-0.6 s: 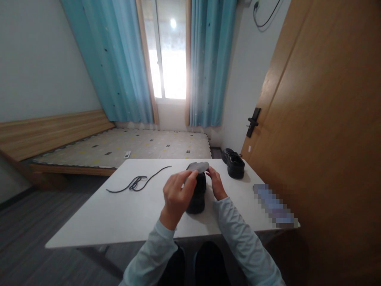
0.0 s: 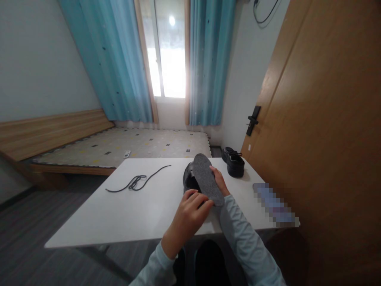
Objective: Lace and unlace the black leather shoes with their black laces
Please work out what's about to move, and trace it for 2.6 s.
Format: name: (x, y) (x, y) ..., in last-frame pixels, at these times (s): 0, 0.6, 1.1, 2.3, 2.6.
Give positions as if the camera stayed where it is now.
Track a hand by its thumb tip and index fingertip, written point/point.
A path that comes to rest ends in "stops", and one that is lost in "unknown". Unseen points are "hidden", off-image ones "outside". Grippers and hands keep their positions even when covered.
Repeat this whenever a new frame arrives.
gray insole: (207, 180) (207, 185) (207, 192) (203, 196) (196, 205)
black leather shoe: (190, 184) (190, 184) (190, 184) (198, 201) (208, 191)
left hand: (208, 204)/(213, 204) (209, 215)/(213, 211) (201, 182)/(203, 176) (186, 167)/(191, 165) (185, 169)/(191, 169)
right hand: (209, 166)/(207, 171) (207, 172)/(205, 170) (207, 173)/(204, 169) (205, 176)/(202, 169) (203, 179)/(200, 171)

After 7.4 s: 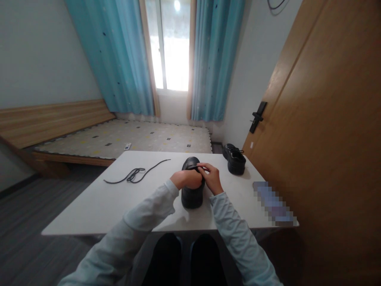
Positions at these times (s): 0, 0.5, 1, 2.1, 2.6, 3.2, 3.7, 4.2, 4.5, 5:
right hand: (199, 168)/(197, 166) (200, 168)/(197, 166) (199, 168)/(197, 166) (200, 173)/(197, 172) (197, 164)/(196, 169) (183, 159)/(191, 163) (189, 167)/(191, 166) (190, 165)/(190, 165) stops

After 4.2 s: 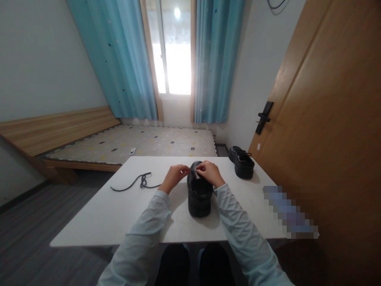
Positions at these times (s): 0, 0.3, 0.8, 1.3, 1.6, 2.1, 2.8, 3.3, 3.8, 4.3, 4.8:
black shoelace: (145, 181) (145, 181) (146, 180) (147, 180) (148, 179) (154, 178) (154, 177) stops
left hand: (190, 172)/(191, 172) (191, 171)/(190, 171) (192, 170)/(190, 169) (191, 170)/(191, 170) (190, 165)/(194, 164) (197, 168)/(197, 170) (202, 169)/(203, 170) (206, 167)/(206, 170) stops
right hand: (197, 170)/(196, 170) (196, 170)/(195, 170) (195, 170)/(194, 170) (196, 170)/(194, 170) (198, 167)/(198, 168) (200, 164)/(200, 165) (211, 169)/(209, 169) (213, 170)/(210, 170) (212, 169)/(211, 170) (211, 173)/(209, 174) (209, 171)/(211, 171)

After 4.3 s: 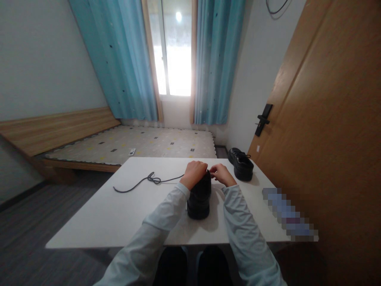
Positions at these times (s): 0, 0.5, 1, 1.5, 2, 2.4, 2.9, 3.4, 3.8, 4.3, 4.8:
black shoelace: (155, 180) (156, 180) (162, 180) (179, 182) (180, 183) (180, 183) (181, 181) (183, 189) (182, 190) (182, 188) (182, 179)
left hand: (205, 170)/(204, 170) (205, 170)/(205, 171) (200, 169)/(202, 168) (175, 168)/(176, 168) (154, 180)/(150, 177) (151, 180)/(153, 177) (186, 167)/(186, 167) (196, 170)/(196, 170) (198, 170)/(198, 172) (194, 168)/(192, 170) (185, 162)/(184, 165)
right hand: (211, 175)/(209, 176) (208, 173)/(210, 174) (217, 167)/(219, 167) (233, 151)/(235, 154) (249, 150)/(249, 152) (237, 149)/(237, 152) (199, 163)/(199, 165) (196, 165)/(196, 167) (195, 166)/(195, 166) (203, 181)/(202, 173) (208, 166)/(210, 167)

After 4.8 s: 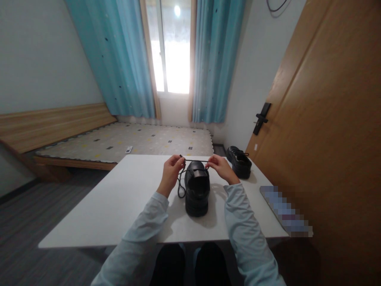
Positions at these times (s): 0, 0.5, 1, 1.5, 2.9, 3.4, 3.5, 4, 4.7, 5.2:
black shoelace: (181, 176) (183, 172) (206, 157) (206, 157) (187, 146) (191, 137) (193, 135) (200, 131) (187, 146) (186, 173)
left hand: (184, 159)/(183, 162) (185, 159)/(183, 162) (199, 169)/(198, 170) (199, 168)/(198, 169) (191, 102)/(187, 105) (192, 88)/(189, 89) (196, 88)/(193, 88) (212, 86)/(210, 87) (193, 106)/(190, 106) (191, 155)/(186, 154)
right hand: (207, 164)/(209, 164) (208, 159)/(208, 158) (211, 155)/(210, 156) (211, 155)/(209, 155) (195, 173)/(203, 160) (195, 172)/(207, 147) (195, 173)/(204, 152) (207, 157)/(203, 163) (204, 163)/(206, 155) (199, 164)/(202, 168)

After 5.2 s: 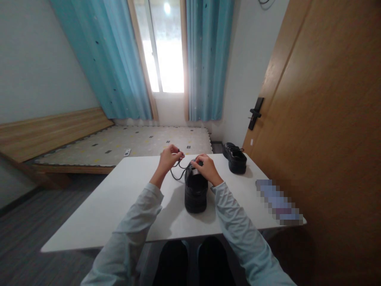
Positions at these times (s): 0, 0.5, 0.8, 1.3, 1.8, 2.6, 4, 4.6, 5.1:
black shoelace: (179, 171) (184, 169) (181, 171) (178, 176) (177, 185) (183, 168) (198, 160) (205, 158) (207, 160)
left hand: (183, 153)/(178, 152) (184, 166)/(184, 165) (183, 165)/(183, 165) (185, 167)/(184, 168) (186, 171)/(187, 170) (180, 169)/(184, 166) (187, 166)/(187, 160) (194, 171)/(197, 169) (195, 172)/(200, 165)
right hand: (192, 162)/(195, 165) (192, 170)/(192, 170) (192, 170)/(192, 171) (192, 171)/(191, 170) (192, 165)/(189, 170) (193, 168)/(193, 170) (209, 150)/(210, 152) (232, 141)/(232, 144) (240, 141)/(239, 145)

